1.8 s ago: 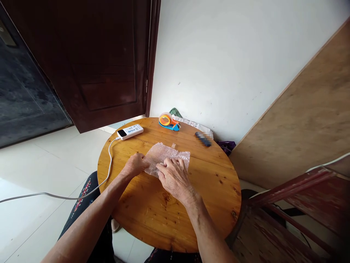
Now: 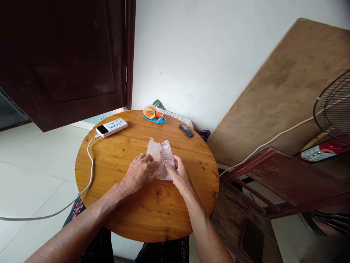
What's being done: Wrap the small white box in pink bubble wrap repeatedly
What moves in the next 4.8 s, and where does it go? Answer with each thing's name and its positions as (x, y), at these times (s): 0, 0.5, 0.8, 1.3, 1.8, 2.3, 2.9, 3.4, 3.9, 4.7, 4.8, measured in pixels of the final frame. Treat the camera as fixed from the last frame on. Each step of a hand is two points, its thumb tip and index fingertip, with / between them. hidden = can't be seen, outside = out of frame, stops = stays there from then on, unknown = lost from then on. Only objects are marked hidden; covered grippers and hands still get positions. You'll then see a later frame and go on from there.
pink bubble wrap sheet: (161, 159) (160, 158) (159, 156) (156, 155) (154, 153) (156, 158) (156, 157) (157, 162) (159, 156) (160, 156) (159, 161)
left hand: (155, 168)/(157, 169) (157, 169)/(159, 170) (157, 169)/(161, 166) (154, 169)/(157, 158) (157, 169)/(153, 170) (155, 169)/(156, 160) (155, 171)/(155, 165) (155, 170)/(157, 166) (155, 170)/(164, 161) (155, 168)/(155, 162) (155, 168)/(151, 159)

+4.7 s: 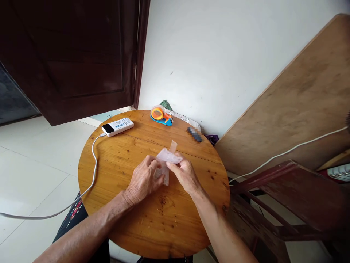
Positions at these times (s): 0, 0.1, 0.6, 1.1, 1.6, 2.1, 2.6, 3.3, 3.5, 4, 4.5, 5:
pink bubble wrap sheet: (167, 161) (165, 167) (163, 178) (162, 167) (162, 168) (160, 167) (160, 171) (159, 169) stops
left hand: (160, 174)/(160, 167) (160, 173)/(157, 164) (156, 182)/(165, 167) (160, 173)/(160, 162) (161, 175)/(162, 163) (160, 169)/(158, 155) (160, 172)/(156, 153) (157, 167)/(156, 153) (157, 163)/(156, 153) (160, 171)/(161, 160) (158, 171)/(159, 163) (158, 170)/(159, 163)
right hand: (167, 162)/(168, 162) (168, 167)/(168, 168) (168, 181)/(164, 175) (163, 164)/(164, 170) (164, 155)/(162, 163) (166, 156)/(163, 162) (162, 158)/(162, 165) (163, 159)/(162, 164) (163, 157)/(163, 163) (162, 155)/(162, 160) (163, 156)/(160, 157) (163, 157)/(159, 159)

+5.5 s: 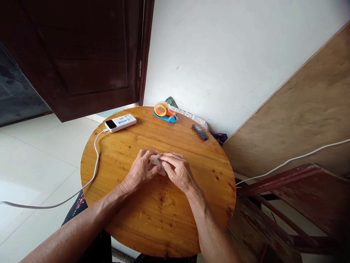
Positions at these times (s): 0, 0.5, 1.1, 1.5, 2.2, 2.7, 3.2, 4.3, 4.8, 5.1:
pink bubble wrap sheet: (157, 164) (158, 162) (158, 162) (158, 162) (157, 163) (158, 163) (156, 163) (161, 166) (165, 164) (161, 158)
small white box with red logo: hidden hidden hidden hidden (159, 162) (160, 162) (158, 162) hidden (160, 171) (160, 171)
left hand: (158, 166)/(158, 154) (158, 166)/(160, 160) (159, 166)/(160, 160) (158, 165)/(160, 160) (146, 158)/(150, 156) (152, 160)/(151, 149) (152, 162)/(153, 149) (157, 161)/(159, 155) (152, 162)/(152, 160) (140, 152)/(141, 153)
right hand: (165, 161)/(157, 159) (165, 162)/(159, 163) (167, 162)/(162, 163) (167, 163)/(159, 161) (169, 163)/(166, 159) (165, 165)/(162, 159) (164, 159)/(161, 161) (174, 142)/(179, 137) (179, 157)/(178, 147) (181, 158)/(183, 147)

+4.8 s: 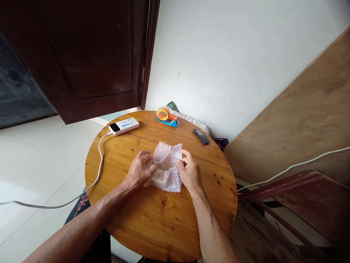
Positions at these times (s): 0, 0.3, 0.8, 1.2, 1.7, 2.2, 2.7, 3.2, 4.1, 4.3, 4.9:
pink bubble wrap sheet: (167, 167) (163, 162) (167, 165) (170, 166) (163, 187) (162, 184) (158, 183) stops
small white box with red logo: (159, 176) (159, 176) (159, 176) (159, 176) (159, 176) (159, 176) (161, 175) (205, 176) (209, 175) stops
left hand: (154, 165)/(154, 163) (142, 156)/(144, 156) (150, 159)/(155, 157) (154, 173)/(161, 164) (150, 213)/(153, 220) (163, 212)/(162, 202) (165, 212)/(169, 199) (165, 215)/(173, 199) (163, 193)/(164, 184) (161, 195)/(162, 175) (172, 182)/(174, 174)
right hand: (181, 161)/(179, 151) (182, 162)/(184, 151) (184, 165)/(185, 154) (184, 163)/(184, 153) (184, 163)/(184, 153) (186, 163)/(185, 152) (162, 178)/(160, 167) (207, 178)/(211, 167) (186, 177)/(177, 163) (181, 177)/(174, 171) (181, 176)/(180, 172)

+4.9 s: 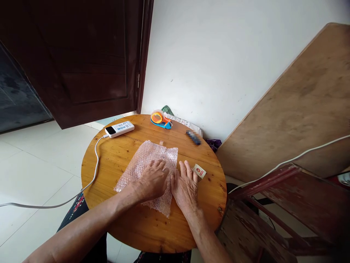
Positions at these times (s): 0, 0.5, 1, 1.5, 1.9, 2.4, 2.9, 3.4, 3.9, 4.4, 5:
pink bubble wrap sheet: (150, 175) (150, 175) (150, 175) (150, 175) (150, 175) (150, 175) (150, 175) (150, 175) (156, 165) (159, 161) (160, 165)
small white box with red logo: (199, 172) (196, 172) (167, 160) (172, 158) (166, 159) (156, 165) (155, 166) (155, 167) (156, 170) stops
left hand: (165, 179)/(167, 172) (175, 188)/(178, 174) (176, 187)/(178, 173) (173, 183)/(172, 174) (153, 189)/(153, 162) (153, 190)/(152, 159) (153, 190)/(151, 160) (143, 188)/(149, 169) (145, 176)/(146, 178) (154, 163)/(154, 164) (154, 167)/(153, 167)
right hand: (174, 174)/(173, 171) (190, 171)/(197, 161) (166, 159)/(167, 152) (172, 154)/(174, 151) (164, 162)/(166, 154) (157, 173)/(156, 160) (158, 174)/(157, 165) (157, 173)/(157, 165) (164, 161)/(159, 156) (164, 163)/(165, 165) (164, 167)/(166, 168)

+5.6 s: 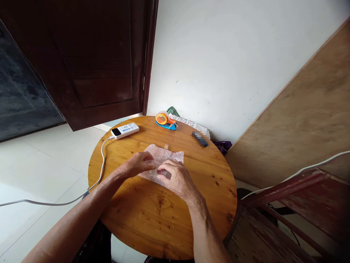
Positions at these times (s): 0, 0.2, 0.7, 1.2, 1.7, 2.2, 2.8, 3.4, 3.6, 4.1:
pink bubble wrap sheet: (161, 163) (159, 162) (157, 160) (156, 159) (167, 169) (169, 169) (165, 167) (164, 167) (161, 166) (155, 161)
left hand: (156, 166)/(153, 164) (143, 165)/(144, 161) (141, 169)/(140, 169) (150, 165)/(147, 169) (154, 178)/(158, 178) (157, 174)/(161, 171) (160, 179)/(165, 170) (160, 179)/(164, 171) (160, 180)/(165, 173) (160, 179)/(164, 166)
right hand: (160, 173)/(157, 174) (157, 176)/(154, 170) (155, 176)/(154, 170) (156, 174)/(155, 171) (175, 175)/(177, 162) (175, 175)/(187, 165) (174, 173)/(182, 164) (172, 174)/(172, 172) (167, 170)/(167, 168) (166, 176)/(161, 165)

